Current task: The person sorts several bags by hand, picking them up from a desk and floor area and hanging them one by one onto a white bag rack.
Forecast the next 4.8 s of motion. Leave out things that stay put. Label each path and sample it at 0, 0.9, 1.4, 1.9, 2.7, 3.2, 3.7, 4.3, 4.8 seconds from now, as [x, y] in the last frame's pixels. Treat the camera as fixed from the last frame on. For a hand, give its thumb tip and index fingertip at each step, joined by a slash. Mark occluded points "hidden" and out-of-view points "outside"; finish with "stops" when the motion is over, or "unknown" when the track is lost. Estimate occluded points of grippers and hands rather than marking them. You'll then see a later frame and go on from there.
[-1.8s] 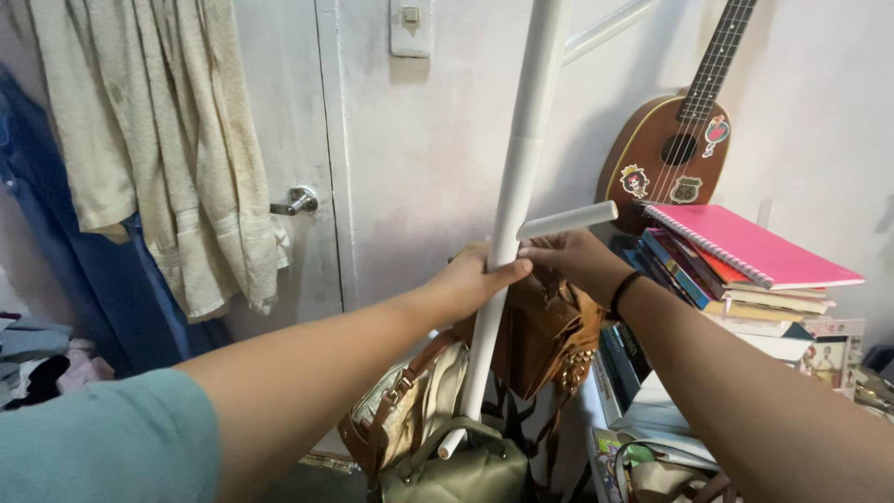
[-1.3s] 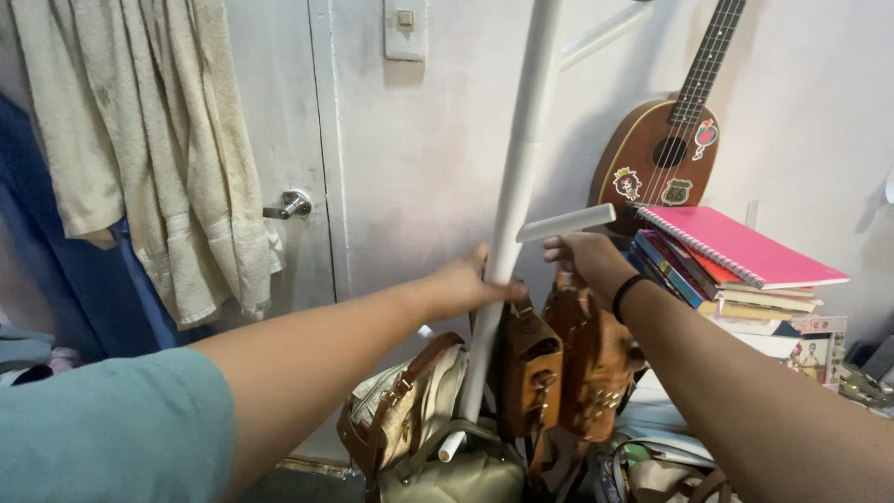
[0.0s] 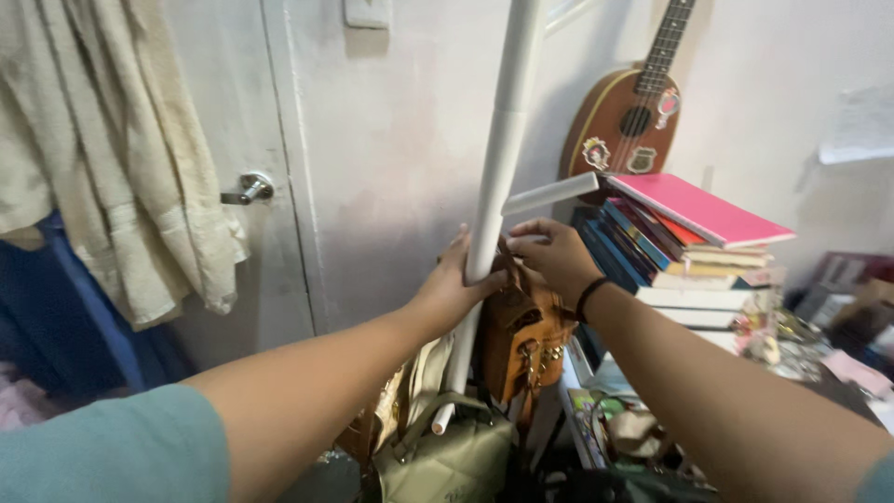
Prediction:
tan leather buckle bag: [538, 335] [514, 327] stops
left hand: [503, 279]/[482, 227] [553, 448]/[551, 360] outside outside outside outside outside outside outside
right hand: [513, 247]/[516, 240] outside/[620, 500] outside outside outside outside outside outside outside

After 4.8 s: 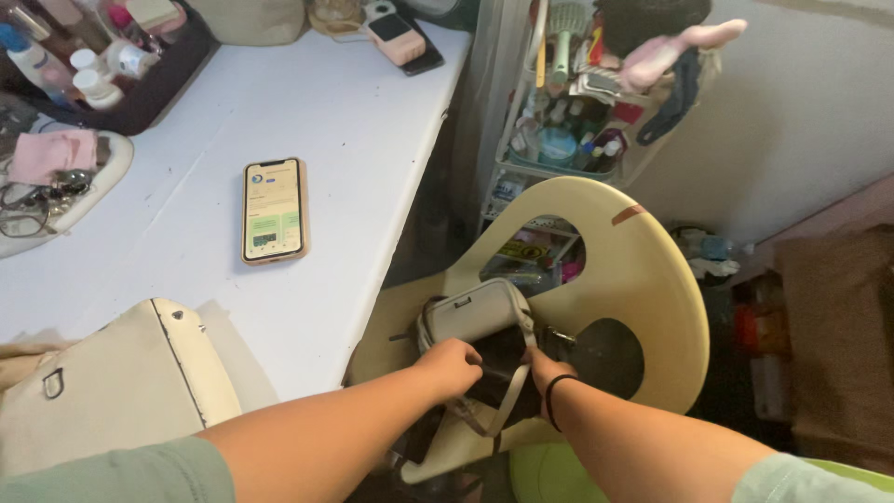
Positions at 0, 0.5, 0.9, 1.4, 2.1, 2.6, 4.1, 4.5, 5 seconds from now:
black tassel crossbody bag: [500, 366] [504, 406] [485, 448] outside outside outside hidden hidden hidden
small cream shoulder bag: [475, 312] [477, 345] [475, 365] [436, 427] outside outside outside hidden hidden
left hand: [474, 372]/[476, 362] [470, 434]/[476, 410] outside/[441, 451] outside outside outside unknown
right hand: [524, 351]/[524, 365] [531, 386]/[533, 399] [541, 438]/[537, 440] outside/[495, 502] outside outside unknown

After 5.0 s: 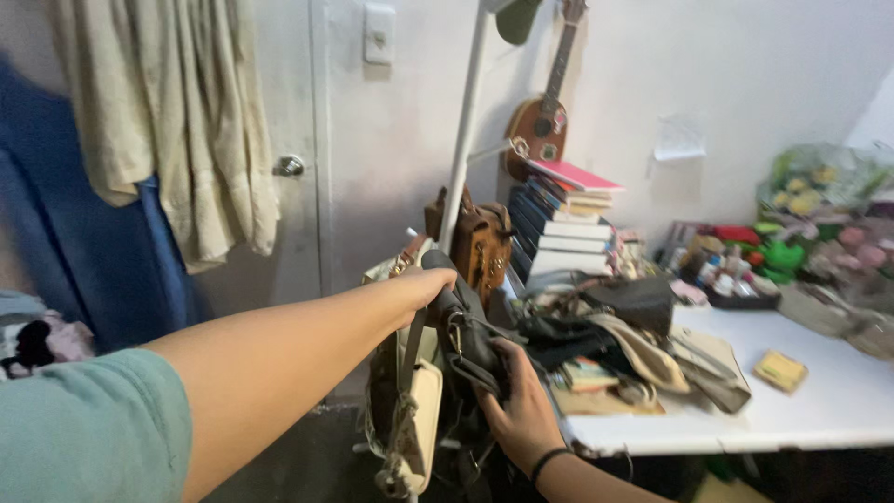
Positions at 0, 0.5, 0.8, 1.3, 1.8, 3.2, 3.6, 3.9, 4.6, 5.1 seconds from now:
black tassel crossbody bag: [468, 342] [428, 301] [388, 319] [371, 321] [425, 357] [271, 299] [252, 293] [262, 285] [330, 263] [335, 258]
small cream shoulder bag: [415, 426] [395, 398] [327, 410] [361, 426] [446, 430] [262, 357] [244, 353] [231, 356] [327, 295] [345, 250]
left hand: [451, 284]/[447, 290] [410, 247]/[402, 254] [363, 261]/[355, 270] [361, 279]/[358, 288] [426, 313]/[420, 320] [269, 266]/[286, 262] [269, 282]/[271, 280] [279, 293]/[270, 291] [346, 243]/[343, 244] [395, 191]/[386, 197]
right hand: [478, 385]/[500, 342] [536, 342]/[543, 335] [540, 296]/[552, 298] [498, 250]/[478, 254] [457, 275]/[437, 263] [339, 215]/[337, 225] [328, 144]/[326, 155] [337, 101]/[333, 117] [363, 153]/[350, 164] [388, 176]/[376, 184]

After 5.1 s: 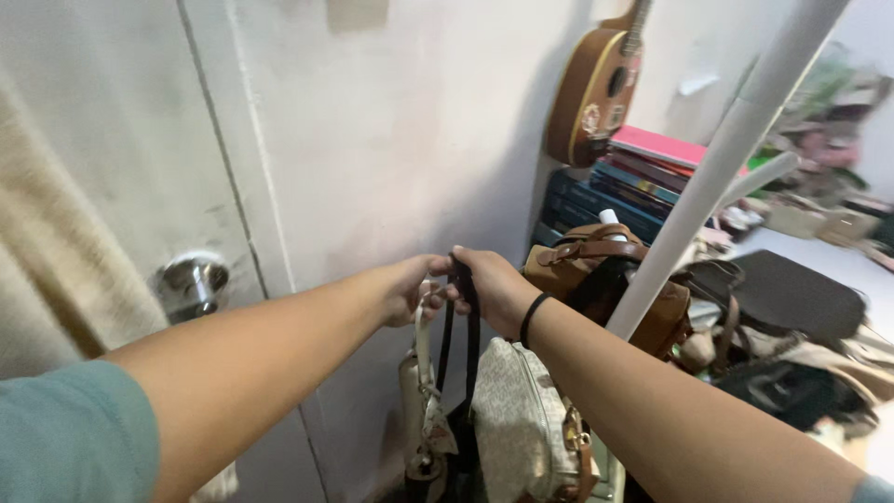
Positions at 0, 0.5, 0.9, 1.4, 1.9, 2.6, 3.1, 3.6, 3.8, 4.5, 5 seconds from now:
black tassel crossbody bag: [454, 468] [460, 438] [429, 427] hidden hidden hidden hidden hidden hidden hidden hidden
small cream shoulder bag: [419, 412] [421, 381] [440, 355] [451, 350] [439, 314] [465, 261] [513, 222] [573, 224] [571, 221] [574, 226] [563, 228]
left hand: [449, 260]/[449, 281] [519, 225]/[507, 241] [556, 184]/[548, 200] [546, 188]/[552, 196] [529, 92]/[540, 107] outside outside outside outside outside outside
right hand: [459, 249]/[437, 271] [512, 234]/[496, 248] [546, 199]/[525, 204] [557, 187]/[534, 195] [562, 52]/[534, 69] outside outside outside outside outside outside

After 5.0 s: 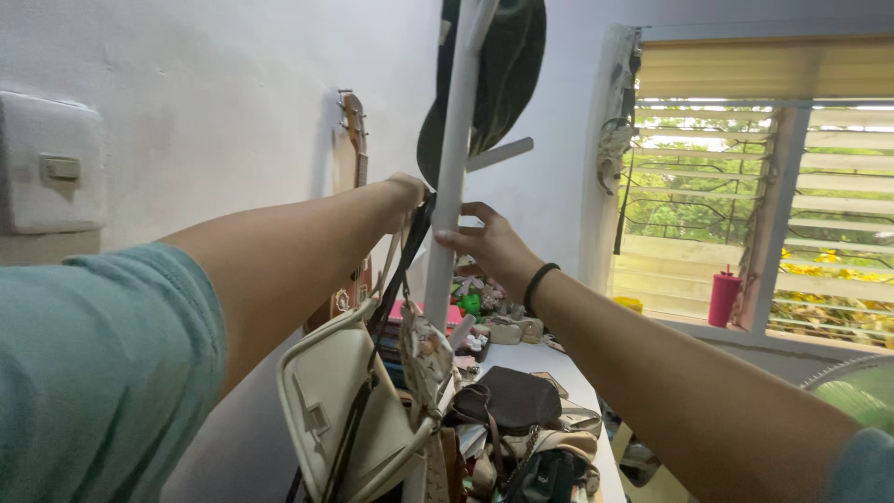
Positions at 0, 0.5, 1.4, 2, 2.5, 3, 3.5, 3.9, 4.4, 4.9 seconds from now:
small cream shoulder bag: [349, 412] [370, 397] outside outside outside outside outside [536, 480] [550, 462] [543, 490]
left hand: [439, 197]/[434, 200] [463, 192]/[466, 199] [270, 232]/[283, 240] [226, 321]/[236, 334] [330, 316]/[345, 359] [451, 347]/[450, 342] [496, 323]/[489, 316] [518, 313]/[498, 302] [479, 296]/[466, 302] [473, 356]/[464, 366]
right hand: [441, 232]/[453, 213] [451, 232]/[459, 213] [304, 409]/[317, 351] [302, 499]/outside [455, 443]/[454, 463] [527, 379]/[529, 399] [520, 325]/[515, 359] [481, 316]/[496, 335] [441, 333]/[463, 346] [432, 386]/[442, 400]

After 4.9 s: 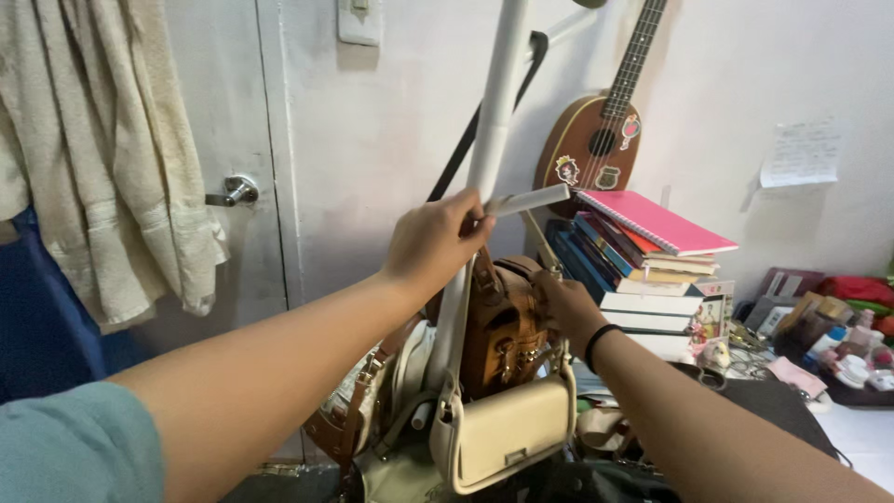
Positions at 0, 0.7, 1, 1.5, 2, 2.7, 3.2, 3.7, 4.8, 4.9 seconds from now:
small cream shoulder bag: [510, 433] [483, 430] stops
dark brown monogram handbag: [768, 412] [768, 412] [768, 412] [720, 419] [726, 417] [782, 412] [525, 452] [355, 406] [277, 329] [273, 316]
left hand: [493, 222]/[477, 224] [607, 335]/[604, 326] [628, 387]/[628, 368] [651, 401]/[612, 388] [675, 360]/[661, 354] [759, 291]/[749, 285] [538, 344]/[543, 339] [374, 328]/[390, 321] [333, 222]/[350, 206] [332, 201]/[355, 179]
right hand: [536, 277]/[538, 297] [619, 379]/[619, 383] [665, 420]/[660, 423] [784, 478]/[801, 470] [792, 454]/[766, 474] [866, 463]/[761, 401] outside/[595, 467] [479, 413]/[503, 421] [349, 295]/[372, 299] [346, 286]/[370, 291]

